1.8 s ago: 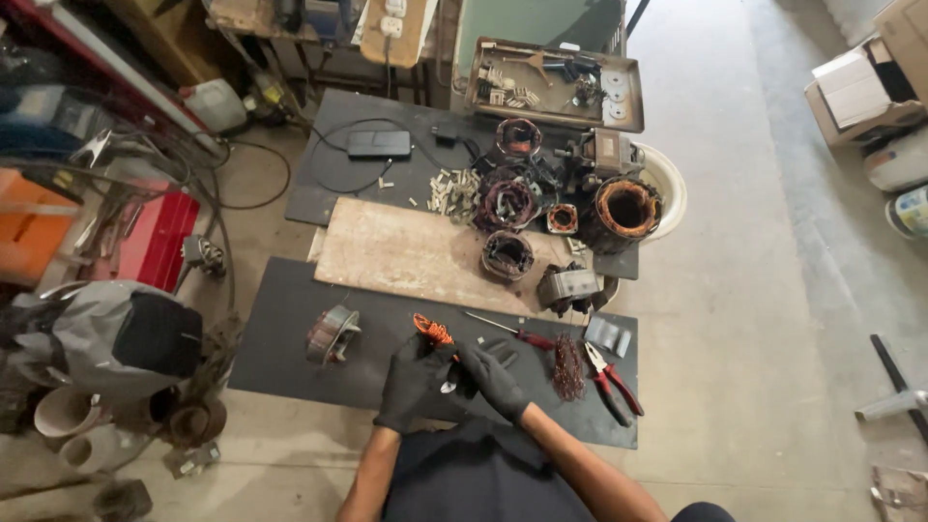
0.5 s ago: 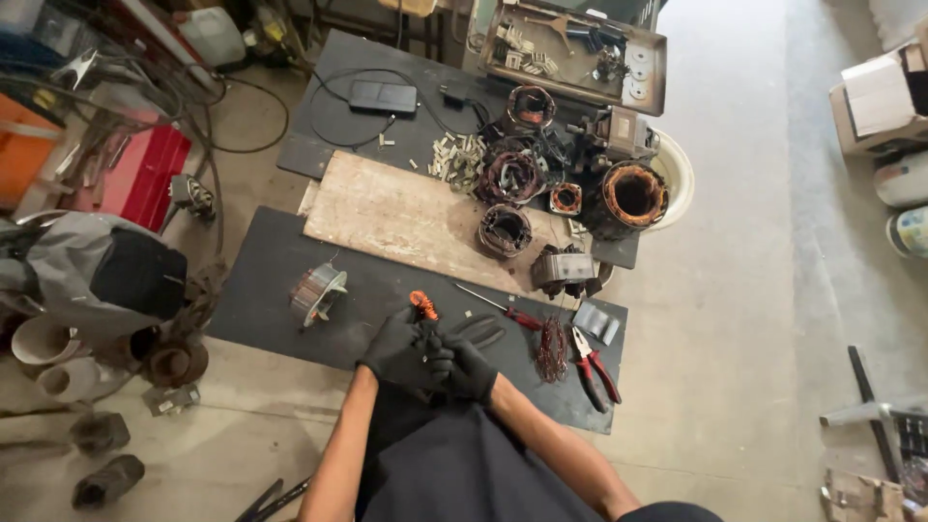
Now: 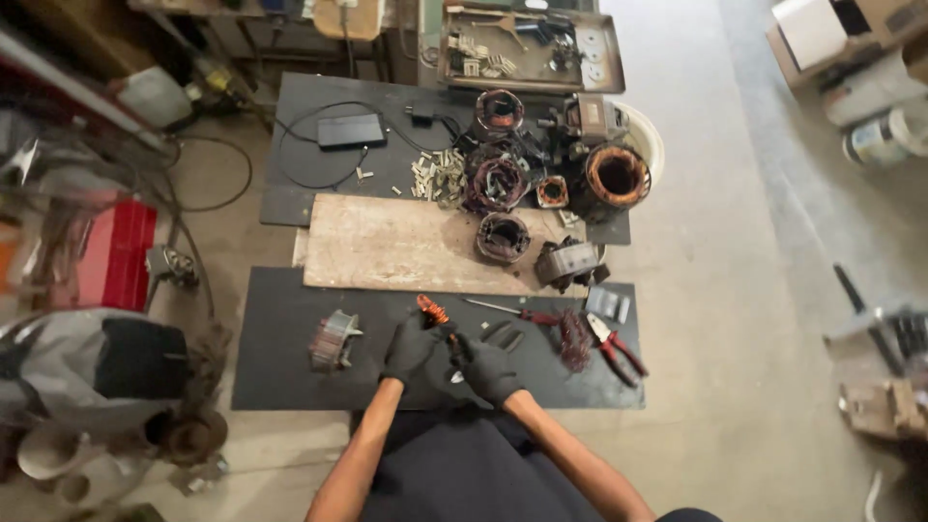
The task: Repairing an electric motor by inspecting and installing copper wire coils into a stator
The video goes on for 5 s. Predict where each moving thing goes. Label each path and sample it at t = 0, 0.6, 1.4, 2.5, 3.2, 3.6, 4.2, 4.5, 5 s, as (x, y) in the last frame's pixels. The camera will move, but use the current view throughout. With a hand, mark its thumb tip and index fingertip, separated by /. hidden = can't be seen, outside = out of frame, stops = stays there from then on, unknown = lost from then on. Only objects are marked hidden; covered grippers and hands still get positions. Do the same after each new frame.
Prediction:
orange copper wire bundle: (434, 312) (412, 327) (411, 326) (405, 334) (402, 337) (399, 342) (396, 342) (390, 345) (388, 346)
left hand: (451, 324)/(444, 317) (422, 343)/(420, 338) (426, 345)/(421, 339) (402, 358)/(411, 343) (398, 354)/(403, 338) (388, 354)/(391, 316) (395, 355)/(401, 326) (398, 359)/(404, 338) (407, 361)/(398, 354)
right hand: (449, 353)/(454, 338) (412, 367)/(412, 360) (412, 358)/(414, 356) (390, 363)/(409, 343) (411, 355)/(418, 339) (405, 361)/(406, 362) (395, 360)/(402, 353) (388, 382)/(388, 379) (392, 360)/(390, 374)

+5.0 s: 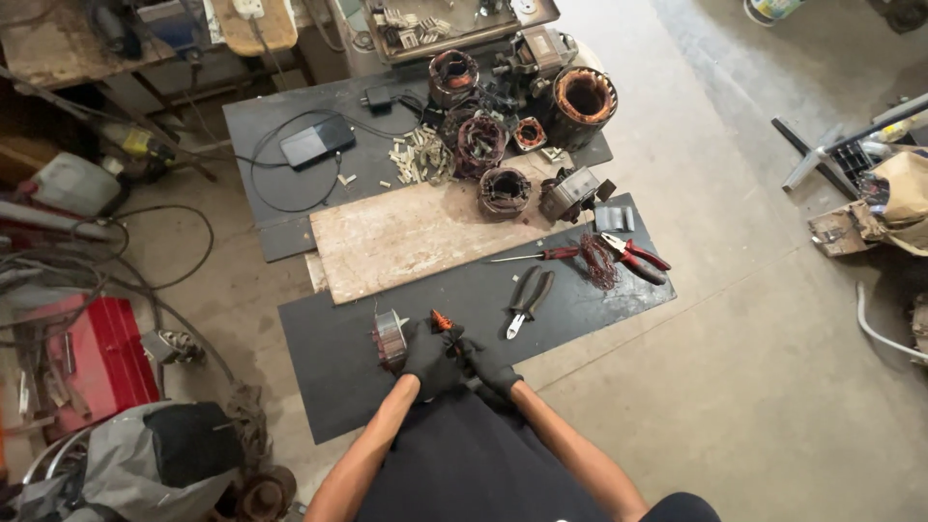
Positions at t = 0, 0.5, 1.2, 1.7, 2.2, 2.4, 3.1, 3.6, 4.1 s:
left hand: (469, 330)/(457, 329) (466, 340)/(461, 341) (459, 330)/(427, 314) stops

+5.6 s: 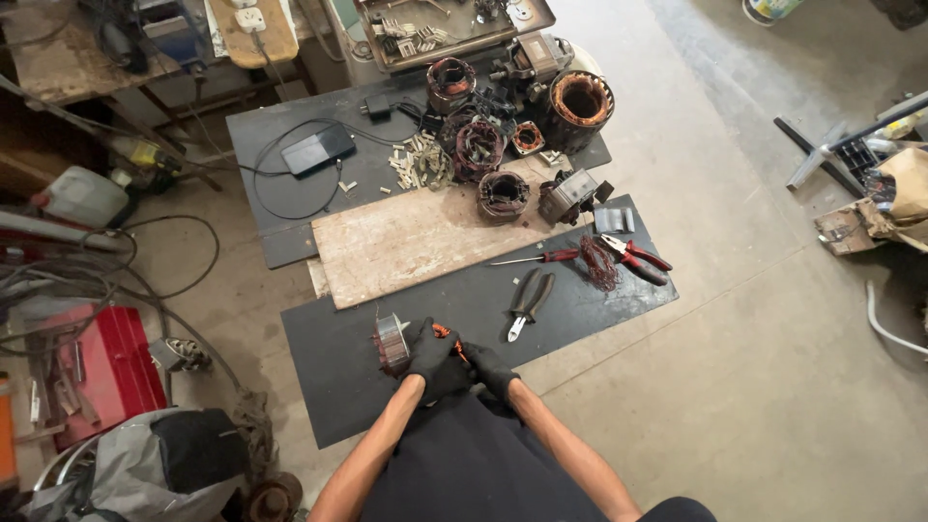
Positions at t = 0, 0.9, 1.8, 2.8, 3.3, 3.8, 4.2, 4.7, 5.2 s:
orange copper wire bundle: (448, 338) (447, 338) (447, 337) (443, 334) (412, 320) stops
left hand: (462, 332)/(436, 320) (459, 330)/(432, 318) (462, 331)/(434, 319) (374, 291)/(375, 295) (369, 347)/(372, 350) (383, 359)/(381, 353) (375, 369)/(372, 354) (384, 348)/(389, 330) (378, 345)/(377, 337)
right hand: (456, 340)/(452, 348) (457, 340)/(454, 348) (456, 340)/(455, 347) (465, 333)/(459, 316) (429, 356)/(427, 349) (414, 349)/(421, 344) (413, 351)/(407, 343) (415, 350)/(406, 340) (432, 336)/(419, 333)

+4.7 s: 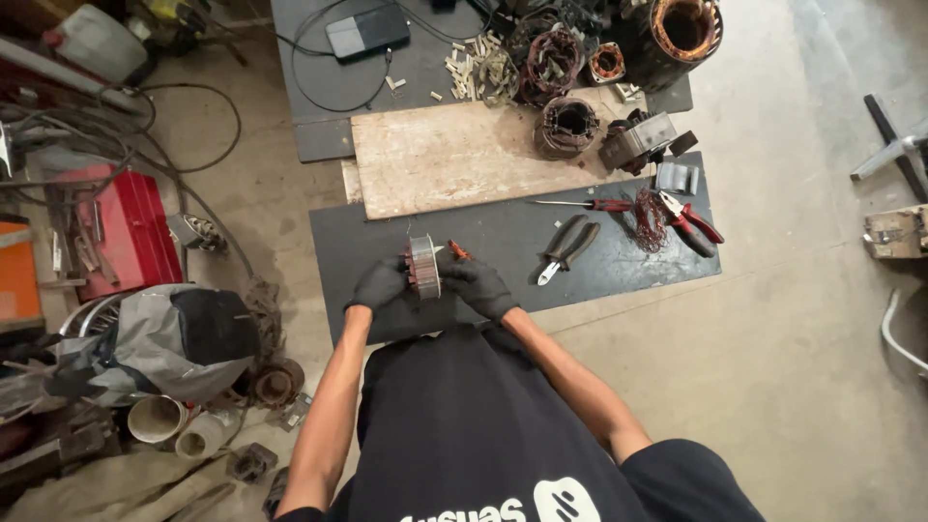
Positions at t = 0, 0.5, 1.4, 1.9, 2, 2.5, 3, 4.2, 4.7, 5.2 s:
left hand: (409, 271)/(416, 254) (405, 268)/(404, 259) (415, 289)/(414, 282) (406, 294)/(404, 286) (408, 292)/(406, 283) (401, 291)/(381, 282) (410, 285)/(414, 271) (395, 286)/(397, 273) (408, 272)/(415, 263) (403, 280)/(404, 273)
right hand: (445, 280)/(436, 269) (462, 269)/(448, 263) (444, 275)/(443, 267) (435, 273)/(436, 266) (434, 276)/(435, 266) (430, 275)/(428, 265) (437, 286)/(437, 272) (432, 280)/(435, 274) (455, 275)/(451, 263) (438, 286)/(438, 270)

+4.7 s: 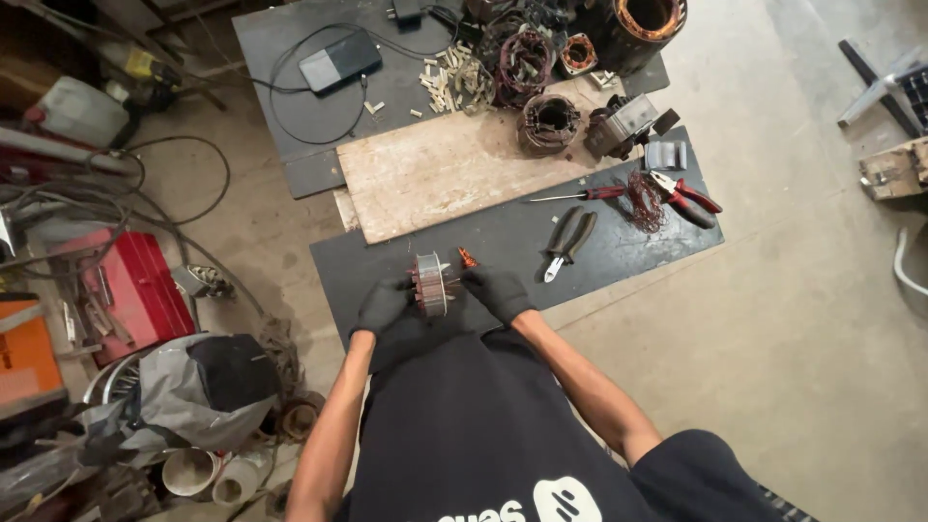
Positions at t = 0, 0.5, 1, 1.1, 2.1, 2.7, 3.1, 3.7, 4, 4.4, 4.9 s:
left hand: (419, 288)/(424, 277) (416, 297)/(415, 290) (409, 299)/(409, 294) (413, 306)/(410, 297) (424, 288)/(423, 275) (413, 312)/(406, 300) (409, 318)/(403, 305) (422, 287)/(424, 282) (419, 290)/(412, 282) (419, 307)/(417, 297) (418, 303)/(419, 293)
right hand: (465, 284)/(460, 272) (451, 298)/(448, 282) (452, 287)/(451, 277) (442, 288)/(444, 277) (451, 294)/(447, 283) (441, 279)/(445, 272) (443, 287)/(442, 278) (453, 297)/(452, 285) (452, 275)/(450, 269) (449, 289)/(447, 278) (444, 292)/(441, 281)

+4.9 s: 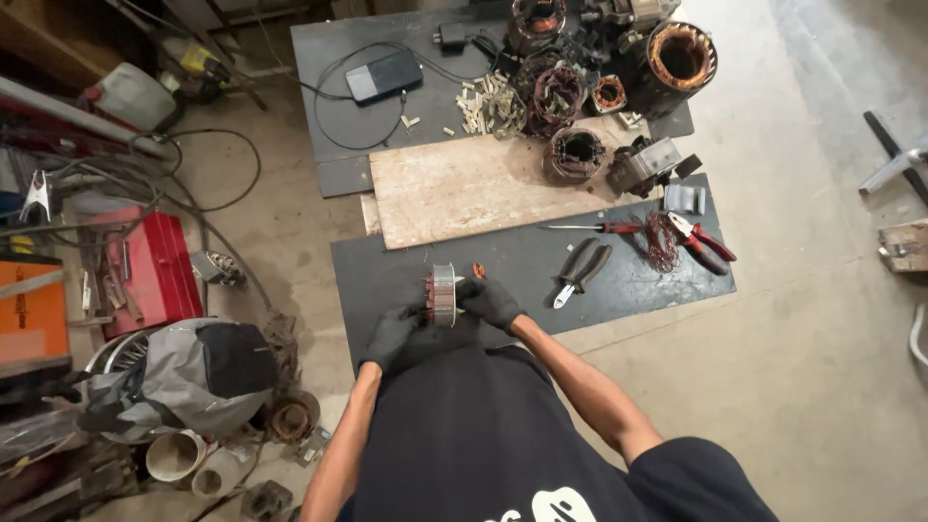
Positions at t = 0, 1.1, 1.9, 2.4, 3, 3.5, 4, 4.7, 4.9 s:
orange copper wire bundle: (478, 271) (481, 277) (604, 225) (595, 227) (570, 237) stops
left hand: (427, 310)/(429, 301) (432, 297)/(432, 293) (429, 291)/(433, 285) (427, 290)/(428, 285) (434, 288)/(425, 284) (434, 292)/(420, 295) (444, 287)/(435, 286) (437, 297)/(424, 296) (428, 302)/(425, 296)
right hand: (453, 302)/(452, 292) (480, 281)/(491, 276) (591, 236)/(605, 235) (593, 233)/(608, 225) (462, 289)/(465, 289) (450, 297)/(454, 290) (454, 285)/(453, 288) stops

